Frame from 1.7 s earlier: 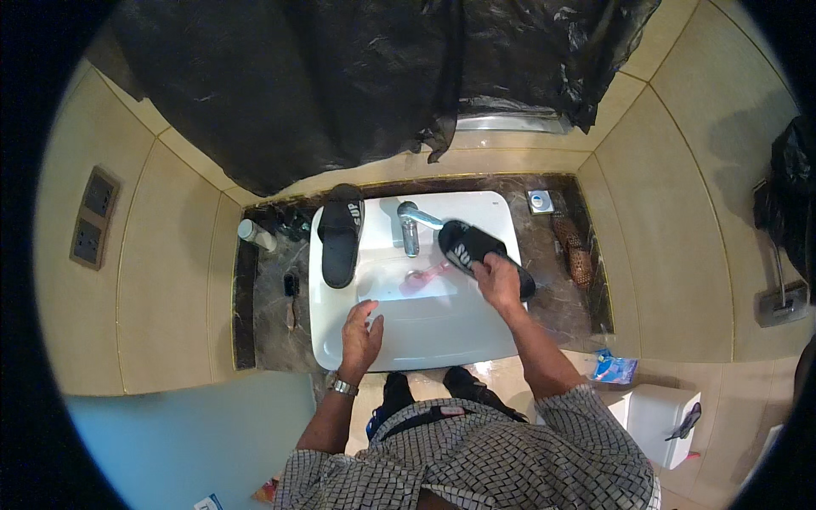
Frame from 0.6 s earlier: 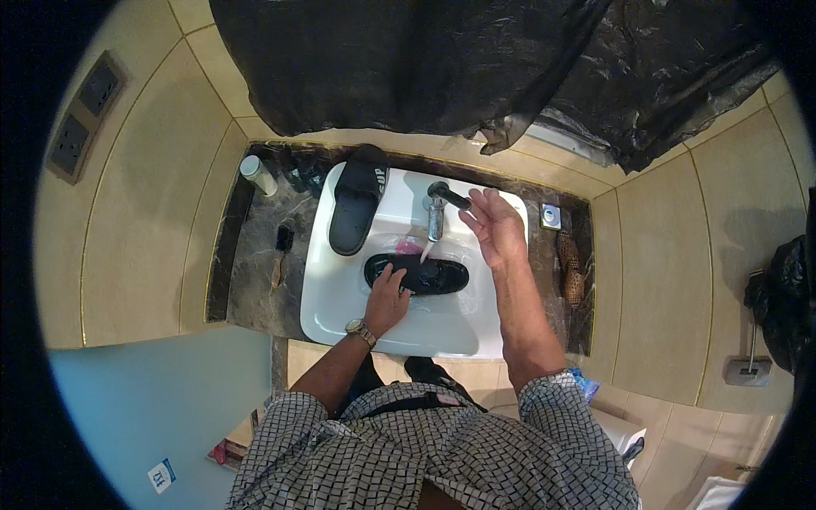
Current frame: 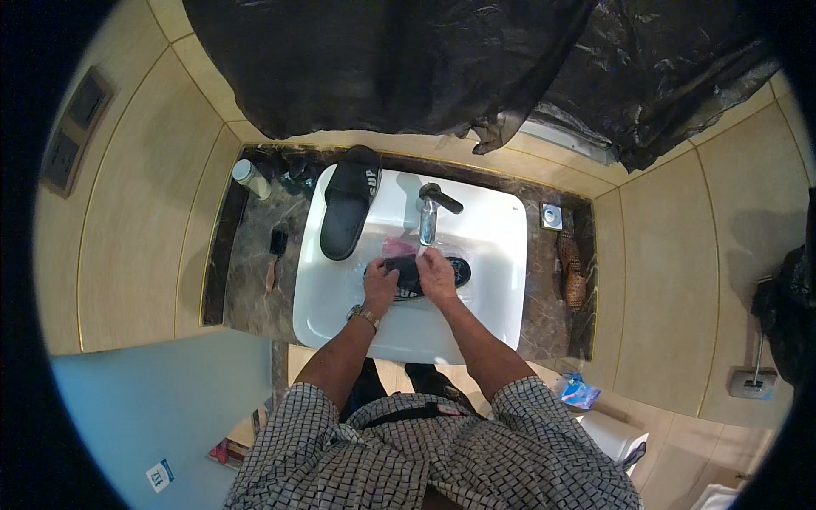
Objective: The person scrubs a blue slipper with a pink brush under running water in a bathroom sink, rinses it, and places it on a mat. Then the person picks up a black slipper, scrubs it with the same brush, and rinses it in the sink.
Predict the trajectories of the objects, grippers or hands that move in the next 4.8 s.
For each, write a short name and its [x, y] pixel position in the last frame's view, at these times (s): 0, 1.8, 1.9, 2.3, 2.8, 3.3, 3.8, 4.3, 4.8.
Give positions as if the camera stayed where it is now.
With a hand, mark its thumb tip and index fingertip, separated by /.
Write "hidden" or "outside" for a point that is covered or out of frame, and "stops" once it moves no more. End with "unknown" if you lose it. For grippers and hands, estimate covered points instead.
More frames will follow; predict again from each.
black slide slipper: [420, 274] [430, 288] [431, 289] [426, 296] [423, 294] stops
left hand: [396, 271]/[384, 258] [403, 268]/[400, 263] [403, 268]/[399, 263] [399, 274]/[398, 265] [406, 290]/[404, 269] [410, 293]/[405, 269] [409, 293]/[402, 267] stops
right hand: [418, 258]/[420, 251] [407, 293]/[411, 269] [406, 292]/[411, 268] [405, 285]/[410, 265] [408, 283]/[412, 266] [415, 291]/[421, 271] [427, 308]/[445, 287] [434, 314]/[447, 290] [443, 286]/[446, 271]

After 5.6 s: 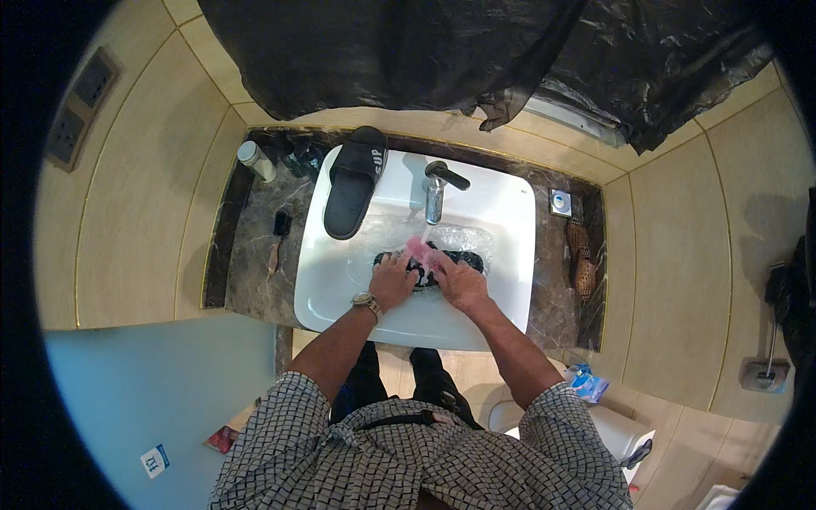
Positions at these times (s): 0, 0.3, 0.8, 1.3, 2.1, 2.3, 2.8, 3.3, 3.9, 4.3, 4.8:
black slide slipper: [428, 268] [427, 267] [429, 261] [430, 262] [436, 257] [442, 264] [442, 257] [438, 254] [424, 261] [425, 269] [430, 270]
pink scrub brush: [427, 258] [432, 275] [434, 277] [438, 280] [418, 269] [420, 266] [427, 260] [427, 251] [435, 277] [456, 262] [444, 253]
left hand: [415, 274]/[406, 251] [415, 274]/[404, 252] [416, 275]/[404, 250] [418, 278]/[403, 249] [400, 241]/[408, 252] [405, 240]/[411, 253] [413, 228]/[419, 240] [406, 226]/[413, 237] [405, 233]/[404, 238] [419, 254]/[398, 231] [418, 264]/[395, 231]
right hand: [438, 273]/[439, 252] [443, 290]/[444, 271] [440, 293]/[444, 274] [443, 297]/[445, 278] [413, 284]/[417, 260] [420, 285]/[426, 260] [427, 280]/[431, 256] [428, 279]/[434, 257] [436, 293]/[438, 278] [459, 281]/[463, 266] [449, 265]/[447, 257]

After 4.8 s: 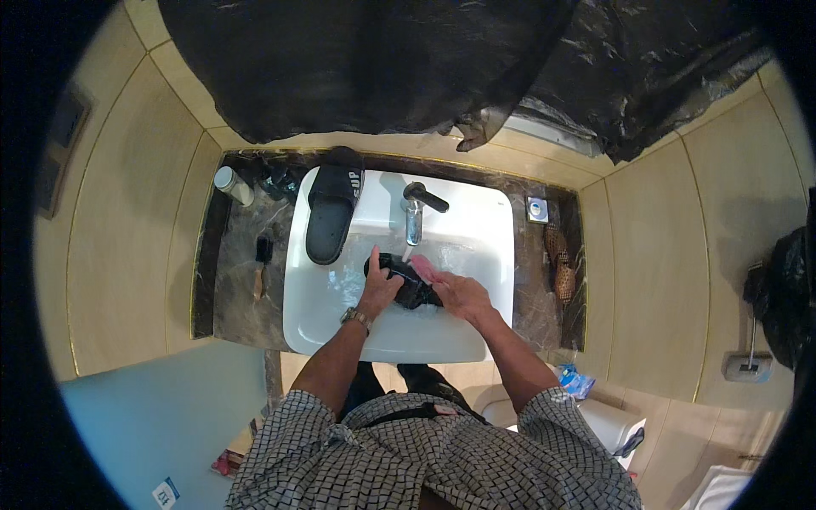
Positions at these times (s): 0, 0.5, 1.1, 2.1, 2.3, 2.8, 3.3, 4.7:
black slide slipper: [412, 284] [413, 283] [411, 286] [408, 293] [411, 290] [401, 296] [395, 301] [397, 307]
pink scrub brush: [426, 272] [427, 268] [422, 269] [406, 277] [431, 280] [394, 283] [382, 279] [419, 300]
left hand: [400, 279]/[375, 247] [400, 280]/[377, 249] [394, 284]/[379, 251] [389, 257]/[386, 265] [387, 260]/[380, 263] [368, 264]/[351, 251] [363, 267]/[350, 256] [363, 269]/[358, 259]
right hand: [431, 281]/[428, 272] [432, 279]/[429, 269] [439, 282]/[429, 268] [425, 292]/[415, 280] [449, 294]/[439, 286] [412, 296]/[405, 289] [403, 292]/[396, 285] [427, 310]/[424, 305]

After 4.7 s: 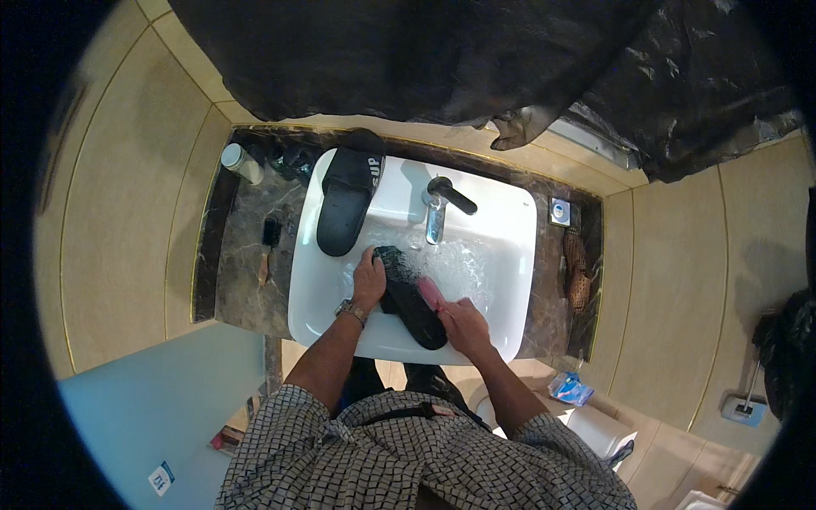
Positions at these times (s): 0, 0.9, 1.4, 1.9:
pink scrub brush: [433, 297] [427, 285] [454, 320] [446, 322]
left hand: [378, 258]/[373, 246] [394, 269]/[384, 253] [417, 321]/[399, 282] [411, 329]/[396, 279]
right hand: [441, 309]/[438, 303] [436, 303]/[436, 296] [465, 337]/[460, 328] [459, 336]/[451, 329]

